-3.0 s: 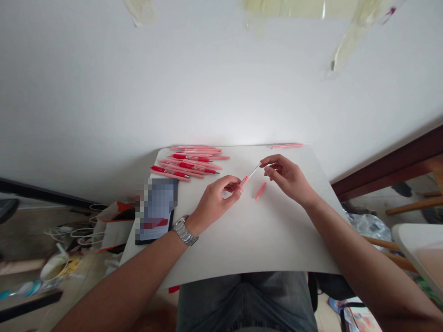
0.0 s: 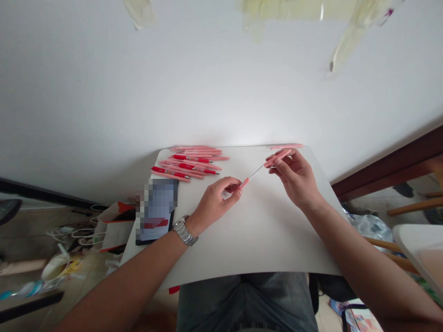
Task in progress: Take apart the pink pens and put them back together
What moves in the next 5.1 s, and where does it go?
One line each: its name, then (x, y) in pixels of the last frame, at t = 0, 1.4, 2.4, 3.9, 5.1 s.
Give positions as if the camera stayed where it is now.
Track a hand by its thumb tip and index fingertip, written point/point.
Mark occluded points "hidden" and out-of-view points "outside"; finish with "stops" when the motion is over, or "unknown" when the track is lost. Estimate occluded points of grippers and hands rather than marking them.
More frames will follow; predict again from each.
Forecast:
pink pen top half with refill: (243, 184) (242, 186) (237, 187) stops
pink pen lower barrel: (278, 158) (258, 173) (260, 176) (257, 186) (255, 183)
right hand: (276, 160)/(277, 160) (259, 177)/(259, 173) (256, 182)/(255, 177) (251, 189)/(251, 190) (258, 186)/(256, 183)

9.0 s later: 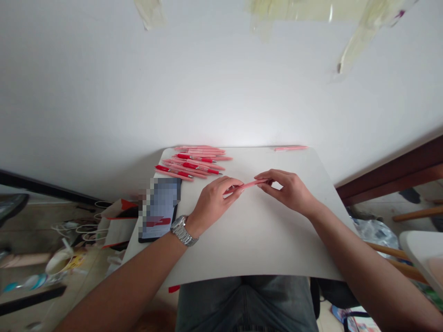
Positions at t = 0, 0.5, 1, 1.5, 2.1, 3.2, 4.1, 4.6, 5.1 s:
pink pen top half with refill: (237, 188) (237, 188) (237, 188) (237, 188) (238, 180) (241, 186) (263, 169) stops
pink pen lower barrel: (259, 183) (259, 184) (258, 184) (258, 186) (258, 180) (260, 209) (263, 196) stops
left hand: (242, 190)/(243, 188) (241, 192)/(241, 191) (240, 191)/(240, 190) (241, 191)/(244, 187) (237, 184)/(236, 179) (242, 186)/(239, 186) (248, 195)/(246, 192) (247, 195)/(250, 184) (248, 199)/(258, 182)
right hand: (261, 186)/(256, 181) (259, 187)/(257, 186) (258, 186)/(256, 184) (258, 190)/(253, 182) (264, 181)/(258, 181) (251, 201)/(245, 198) (262, 179)/(264, 152) stops

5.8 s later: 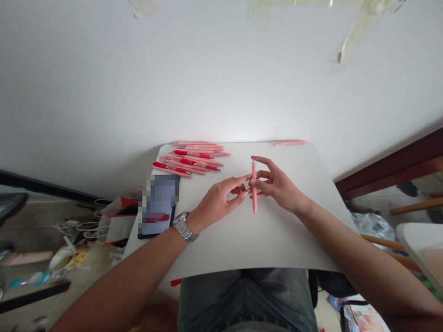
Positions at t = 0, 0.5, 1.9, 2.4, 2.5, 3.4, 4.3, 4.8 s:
pink pen top half with refill: (254, 172) (254, 176) (254, 174) (254, 176) (254, 176) (254, 176) (267, 155) (272, 152)
pink pen lower barrel: (255, 200) (256, 201) (256, 200) (256, 202) (256, 202) (258, 203) (271, 180) (289, 156)
left hand: (247, 194)/(254, 177) (247, 195)/(254, 177) (246, 194)/(255, 176) (246, 195)/(255, 178) (246, 195)/(255, 178) (246, 195)/(255, 178) (245, 195)/(252, 178) (246, 198)/(253, 192)
right hand: (253, 182)/(251, 159) (253, 180)/(250, 164) (252, 181)/(251, 159) (253, 180)/(252, 164) (253, 180)/(252, 165) (253, 180)/(251, 164) (267, 161)/(269, 158) (279, 155)/(276, 154)

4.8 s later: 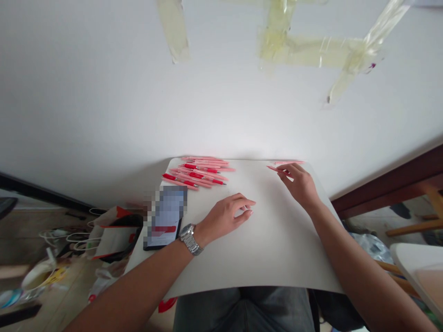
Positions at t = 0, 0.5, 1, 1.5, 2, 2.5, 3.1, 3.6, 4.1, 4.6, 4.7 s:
pink pen top half with refill: (275, 170) (283, 168) stops
pink pen lower barrel: (290, 174) hidden hidden hidden hidden hidden (300, 168) stops
left hand: (251, 212)/(257, 206) (253, 217)/(257, 210) (253, 217)/(257, 211) (252, 218)/(257, 213) (253, 218)/(257, 214) (252, 217)/(257, 213) (249, 211)/(253, 205) (248, 211)/(252, 205) (247, 208)/(251, 204) (222, 188)/(228, 181) (219, 187)/(226, 180)
right hand: (281, 173)/(277, 172) (289, 169)/(284, 168) (289, 168)/(285, 166) (292, 170)/(287, 167) (293, 168)/(288, 166) (284, 167)/(284, 168) (260, 182)/(267, 188) stops

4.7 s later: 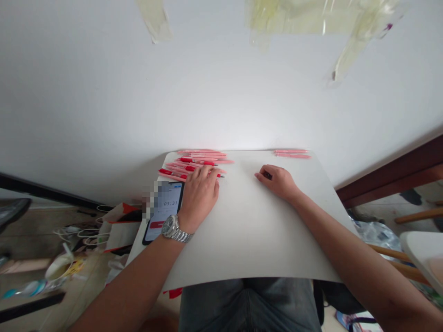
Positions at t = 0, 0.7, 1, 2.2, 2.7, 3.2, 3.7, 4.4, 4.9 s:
pen with red grip: (207, 173) (207, 176) (209, 178) (233, 190) (237, 193) (238, 189) (237, 192) stops
left hand: (216, 180)/(223, 173) (214, 181)/(222, 179) (219, 181)/(226, 181) (243, 190)/(240, 187) (244, 193)/(244, 188) (241, 191)/(241, 189) (243, 193)/(242, 191) (245, 195)/(243, 194) (247, 195)/(245, 196)
right hand: (258, 175)/(265, 179) (258, 175)/(264, 179) (258, 176)/(264, 180) (249, 184)/(252, 192) (252, 179)/(256, 191) (257, 175)/(259, 190) (252, 180)/(255, 193) (251, 182)/(263, 194) (251, 184)/(264, 194)

